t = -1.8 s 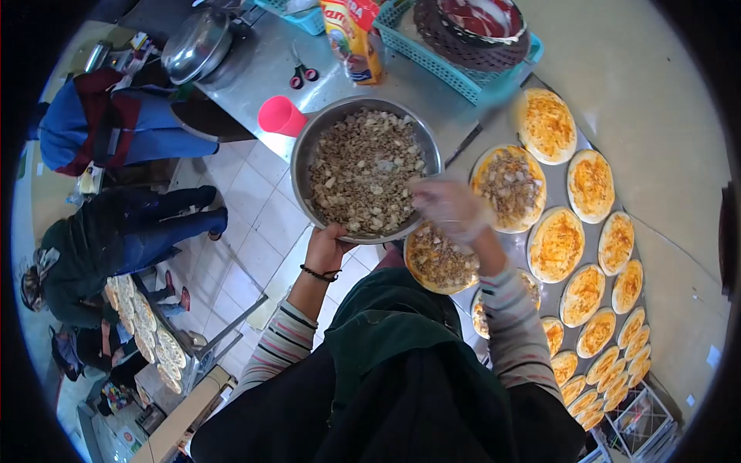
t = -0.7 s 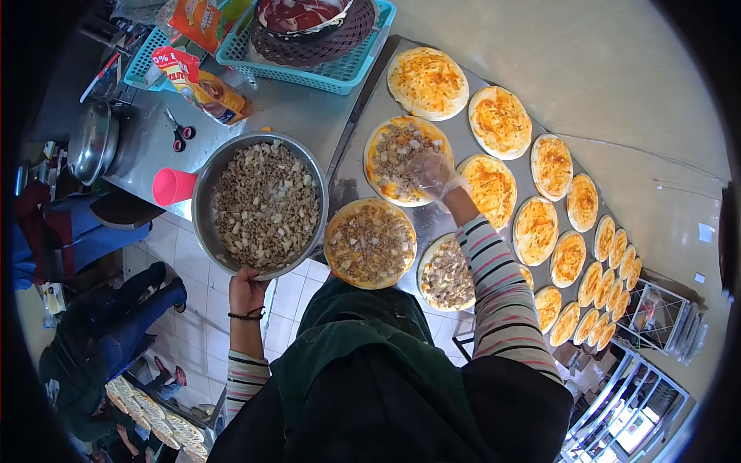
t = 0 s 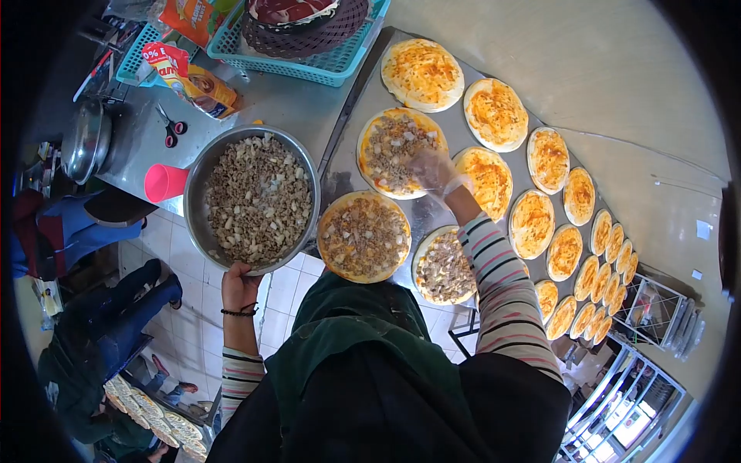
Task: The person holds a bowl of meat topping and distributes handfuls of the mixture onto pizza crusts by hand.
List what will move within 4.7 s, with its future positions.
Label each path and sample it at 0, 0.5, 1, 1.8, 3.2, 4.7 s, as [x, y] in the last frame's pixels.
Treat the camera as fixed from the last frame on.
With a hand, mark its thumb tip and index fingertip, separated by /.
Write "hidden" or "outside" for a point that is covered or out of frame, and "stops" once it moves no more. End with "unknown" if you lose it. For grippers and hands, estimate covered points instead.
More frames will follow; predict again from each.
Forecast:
right hand: [412, 169]/[410, 169] [439, 162]/[430, 157] [428, 162]/[425, 162] [418, 120]/[415, 118] [372, 156]/[373, 153] [275, 226]/[277, 231]

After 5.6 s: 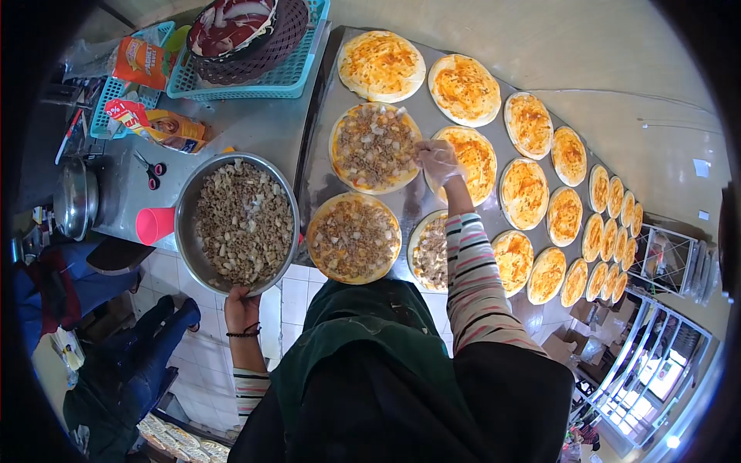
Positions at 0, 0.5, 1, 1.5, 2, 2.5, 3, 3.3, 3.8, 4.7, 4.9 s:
handful of meat topping: hidden hidden hidden hidden hidden hidden hidden hidden [241, 218] [465, 158] [464, 157]
right hand: [417, 150]/[411, 148] [414, 122]/[410, 115] [410, 142]/[403, 142] [400, 169]/[396, 168] [411, 189]/[415, 192] [360, 153]/[359, 152] [246, 277]/[233, 266] [249, 263]/[244, 260] [240, 236]/[231, 219] [477, 162]/[475, 154] [459, 172]/[457, 167]

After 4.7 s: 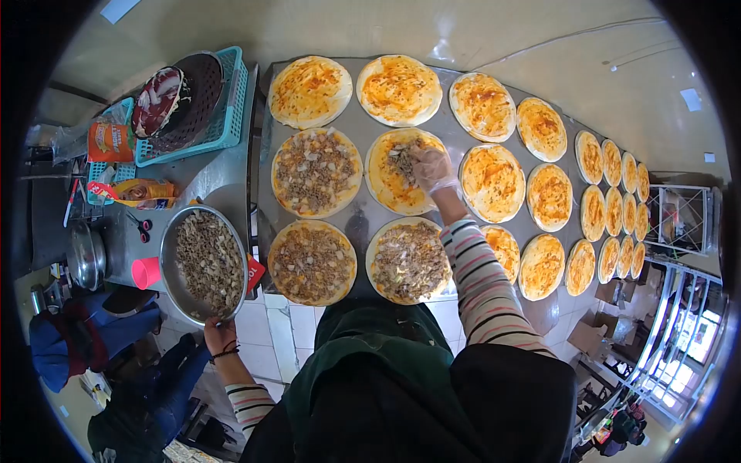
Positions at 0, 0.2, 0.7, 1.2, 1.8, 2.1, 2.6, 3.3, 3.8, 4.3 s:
right hand: [419, 162]/[417, 153] [402, 177]/[399, 173] [428, 165]/[424, 160] [399, 183]/[396, 185] [426, 166]/[422, 160] [429, 149]/[428, 145] [400, 145]/[401, 146] [385, 171]/[383, 169] [386, 172]/[385, 169] [381, 157]/[383, 156]

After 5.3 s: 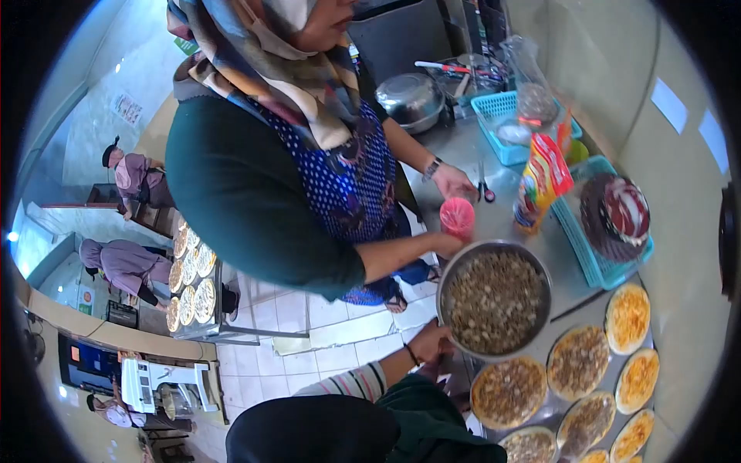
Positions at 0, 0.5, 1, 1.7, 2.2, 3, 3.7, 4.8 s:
steel bowl of meat topping: [494, 301] [482, 258] [499, 281] [489, 298] [489, 297] [485, 301] [487, 303] [493, 300]
handful of meat topping: [587, 421] [590, 427] [590, 428] [589, 420] [585, 421] [585, 426] [584, 424] [604, 417]
left hand: [451, 331]/[456, 322] [472, 224]/[482, 225] [524, 209]/[521, 203] [443, 325]/[448, 322] [446, 323]/[452, 320] [446, 329]/[447, 317] [443, 331]/[447, 326] [450, 320]/[461, 322]
right hand: [574, 427]/[579, 422] [573, 442]/[575, 438] [570, 444]/[570, 445] [578, 438]/[579, 437] [596, 433]/[597, 432] [609, 408]/[609, 408] [602, 403]/[602, 402] [518, 327]/[517, 323]

